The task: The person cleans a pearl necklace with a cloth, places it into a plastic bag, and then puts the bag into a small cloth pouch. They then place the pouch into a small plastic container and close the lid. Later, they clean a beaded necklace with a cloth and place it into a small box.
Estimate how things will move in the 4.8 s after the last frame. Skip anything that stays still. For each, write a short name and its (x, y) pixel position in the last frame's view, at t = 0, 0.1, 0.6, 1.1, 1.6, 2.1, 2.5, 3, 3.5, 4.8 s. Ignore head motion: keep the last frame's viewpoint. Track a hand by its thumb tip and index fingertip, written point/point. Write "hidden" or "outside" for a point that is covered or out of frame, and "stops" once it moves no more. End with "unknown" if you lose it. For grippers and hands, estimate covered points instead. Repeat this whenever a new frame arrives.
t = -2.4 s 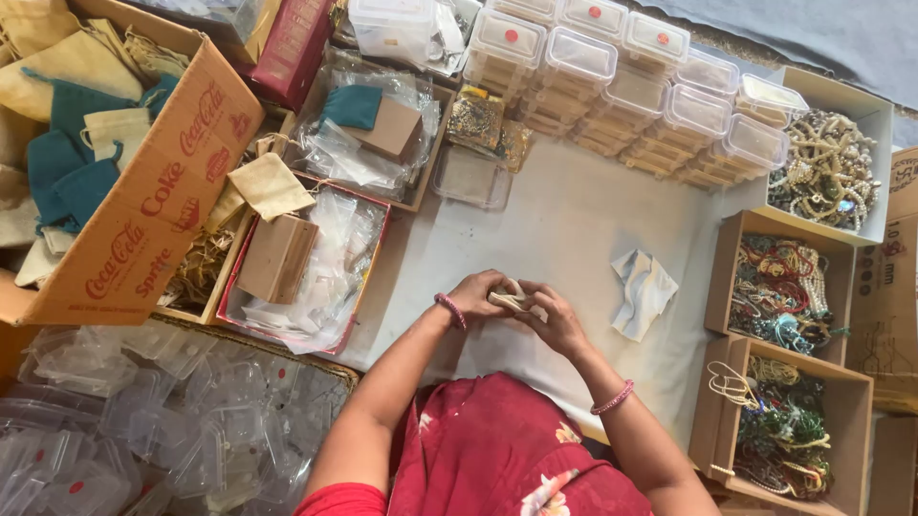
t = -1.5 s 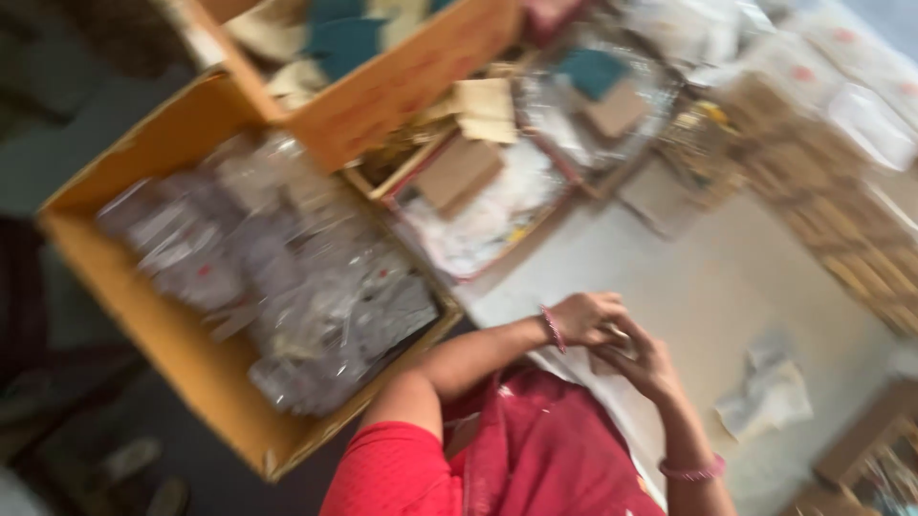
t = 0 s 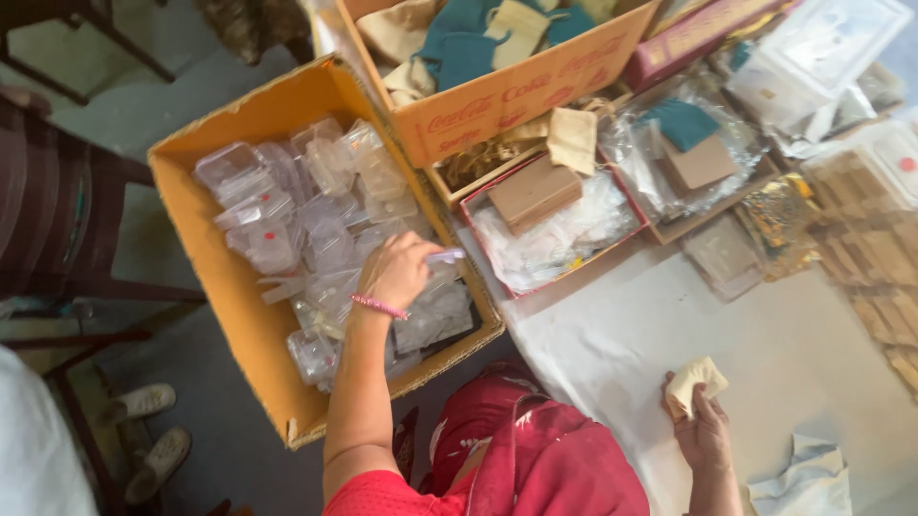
small cream cloth pouch: (696, 384) (690, 388) (743, 454) (668, 390) (682, 398) (679, 397) (678, 398) (685, 404) (662, 400) (672, 412)
small clear plastic lidded container: (442, 259) (504, 283) (688, 393) (695, 396) (703, 401) (698, 396) (695, 393) (698, 397) (680, 402) (685, 419)
left hand: (426, 263)/(438, 254) (476, 272)/(499, 263) (687, 354)/(704, 361) (665, 363)/(663, 352) (654, 405)/(662, 394) (663, 396)/(666, 385) (661, 388)/(662, 382) (659, 398)/(680, 389) (634, 404)/(643, 398) (645, 405)/(692, 380)
right hand: (705, 386)/(690, 373) (698, 392)/(686, 376) (746, 457)/(758, 447) (672, 407)/(676, 398) (665, 423)/(672, 412) (679, 421)/(685, 415) (672, 410)/(688, 414) (655, 418)/(666, 421) (676, 424)/(696, 409) (680, 442)/(702, 438)

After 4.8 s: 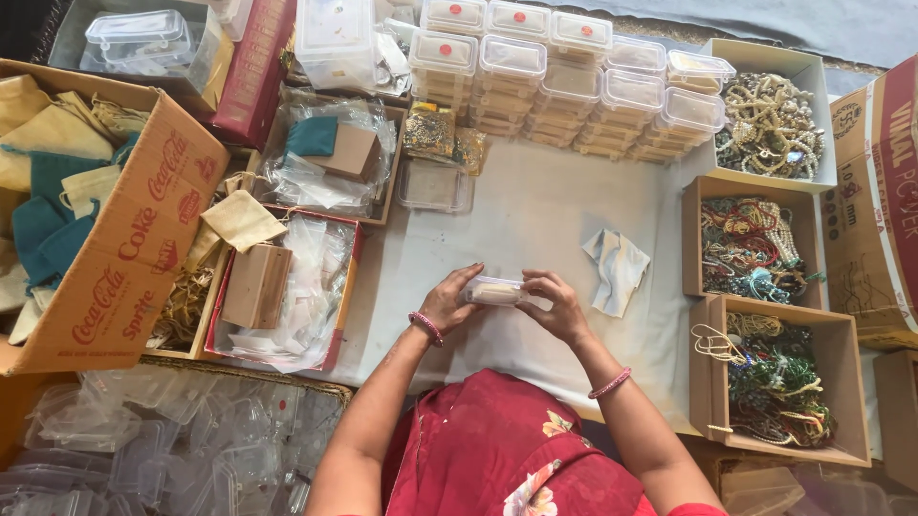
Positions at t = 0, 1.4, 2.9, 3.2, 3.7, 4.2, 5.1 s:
small clear plastic lidded container: (496, 291) (500, 292) (594, 63) (592, 63) (607, 47) stops
left hand: (480, 308)/(481, 263) (483, 302)/(485, 277) (478, 287)/(469, 264) (477, 288)/(470, 263) (482, 280)/(477, 255) (478, 275)/(473, 250) (480, 273)/(475, 247)
right hand: (518, 304)/(523, 287) (517, 306)/(522, 284) (594, 91)/(587, 79) (594, 91)/(583, 80) (561, 172)/(567, 150) (755, 248)/(742, 242) (722, 276)/(729, 273)

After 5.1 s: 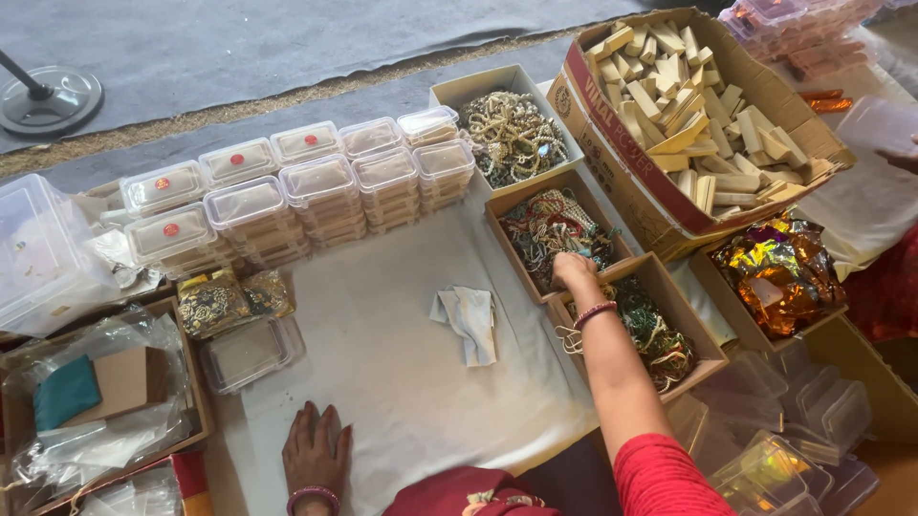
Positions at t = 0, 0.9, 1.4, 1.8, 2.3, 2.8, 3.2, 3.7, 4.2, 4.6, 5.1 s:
white cleaning cloth: (466, 321) (466, 321) (466, 321) (466, 321) (466, 321) (466, 321) (466, 321) (466, 321) (466, 321) (426, 352) (431, 349)
multi-strand white pearl necklace: hidden hidden hidden hidden hidden hidden hidden (574, 176) (403, 415) (401, 435) (405, 426)
small cream-gold beaded strand: hidden hidden (554, 261) (428, 366) (511, 275) hidden hidden hidden hidden hidden hidden
left hand: (348, 430)/(329, 407) (349, 431)/(330, 408) (360, 427)/(341, 407) (389, 363)/(405, 358) (342, 417)/(341, 406) (323, 414)/(326, 408) (325, 415)/(329, 413) (327, 410)/(330, 406) (352, 412)/(344, 404) (377, 454)/(367, 447) (381, 458)/(365, 453)
right hand: (559, 284)/(564, 277) (542, 283)/(541, 280) (560, 248)/(559, 241) (444, 346)/(439, 344) (509, 277)/(504, 273) (568, 253)/(573, 224) (589, 211)/(589, 199) (594, 180)/(595, 176) (447, 310)/(452, 278) (431, 362)/(422, 360) (437, 367)/(426, 361)

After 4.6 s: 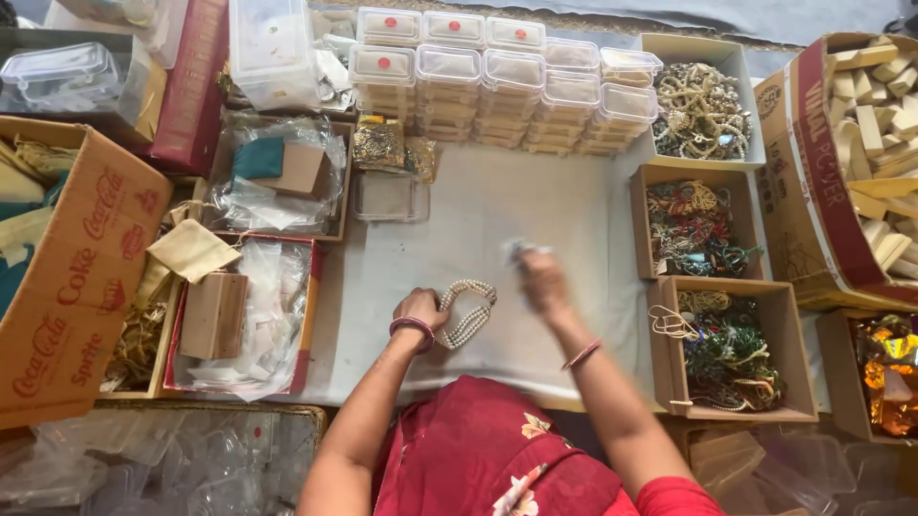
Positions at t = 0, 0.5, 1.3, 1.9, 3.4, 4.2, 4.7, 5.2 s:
white cleaning cloth: (522, 255) (529, 253) (458, 300) (473, 286) (540, 238) (586, 255) stops
multi-strand white pearl necklace: (466, 312) (472, 309) (481, 297) (453, 310) (492, 293) (500, 273) (495, 280) (492, 283)
left hand: (445, 314)/(437, 306) (445, 320)/(433, 310) (448, 337)/(438, 313) (437, 301)/(424, 297) (475, 278)/(476, 272) (493, 261)/(496, 257) stops
right hand: (523, 265)/(516, 260) (527, 271)/(520, 261) (477, 327)/(457, 314) (482, 313)/(467, 298) (552, 259)/(547, 244) (512, 266)/(516, 233) (497, 260)/(500, 251) (501, 263)/(499, 256)

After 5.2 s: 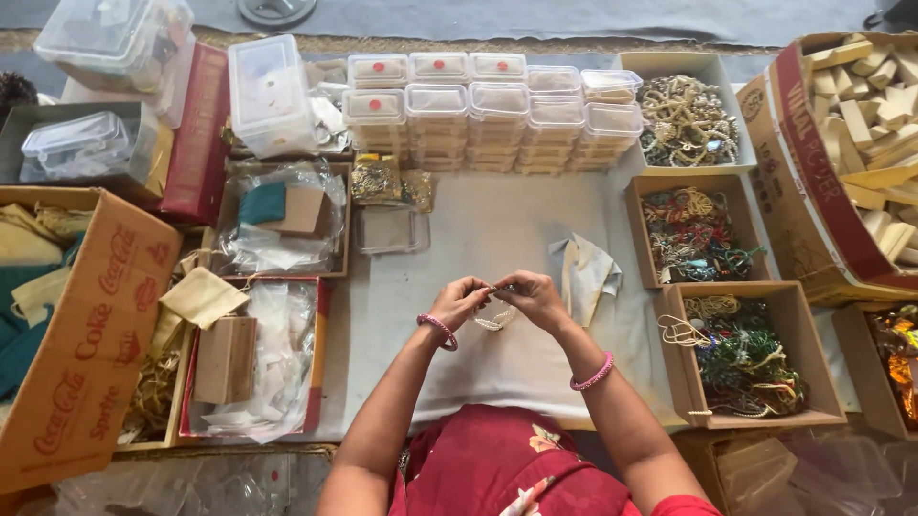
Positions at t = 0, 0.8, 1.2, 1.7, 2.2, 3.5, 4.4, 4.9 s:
white cleaning cloth: (585, 275) (585, 275) (585, 275) (585, 275) (585, 275) (585, 275) (585, 275) (466, 278)
multi-strand white pearl necklace: (493, 314) (493, 315) (484, 318) (483, 320) (481, 321) (485, 319) (487, 343) (460, 317)
left hand: (486, 288)/(490, 291) (493, 290)/(492, 284) (480, 288)/(482, 283) (481, 291)/(482, 291) (480, 292)/(481, 295) (479, 287)/(482, 282) (480, 296)/(482, 314) (436, 307)/(424, 310)
right hand: (499, 294)/(496, 287) (498, 288)/(500, 285) (492, 290)/(490, 285) (490, 297)/(488, 286) (486, 301)/(483, 286) (490, 301)/(492, 293) (495, 303)/(495, 307) (490, 292)/(482, 287)

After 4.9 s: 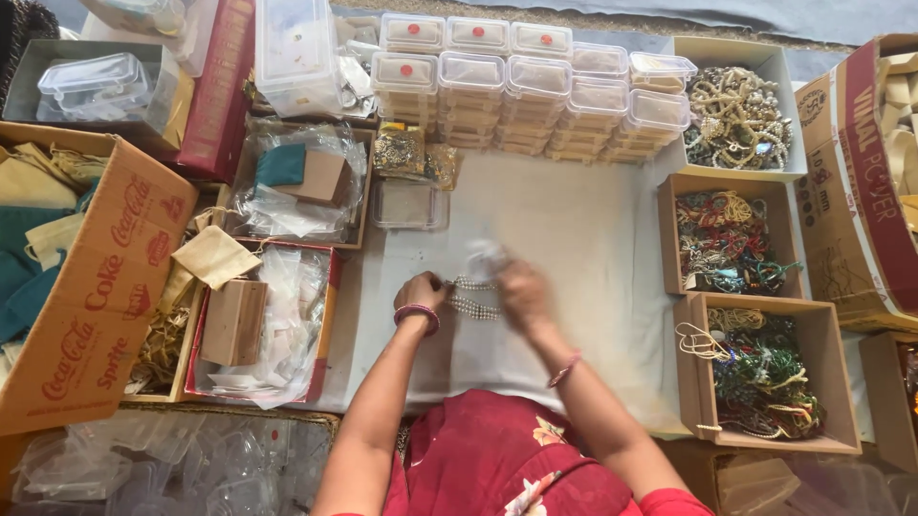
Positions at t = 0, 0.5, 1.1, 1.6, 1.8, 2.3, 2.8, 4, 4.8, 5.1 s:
white cleaning cloth: (486, 261) (528, 265) (584, 261) (585, 286) stops
multi-strand white pearl necklace: (475, 300) (485, 299) (485, 299) (491, 309) (494, 310) (504, 312) (506, 309) (498, 308) (493, 301) (506, 264)
left hand: (452, 286)/(439, 288) (453, 287)/(437, 290) (455, 285)/(445, 285) (485, 292)/(487, 278) (488, 288)/(490, 277) (498, 286)/(497, 278) (502, 285)/(502, 279) (495, 287)/(495, 288) (480, 286)/(483, 281) (426, 269)/(430, 256)
right hand: (508, 277)/(500, 272) (545, 273)/(539, 262) (586, 290)/(586, 262) (502, 293)/(500, 285) (504, 295)/(501, 287) (508, 291)/(509, 283) (511, 285)/(512, 280) (503, 292)/(505, 286) (513, 287)/(515, 282) (584, 241)/(580, 238)

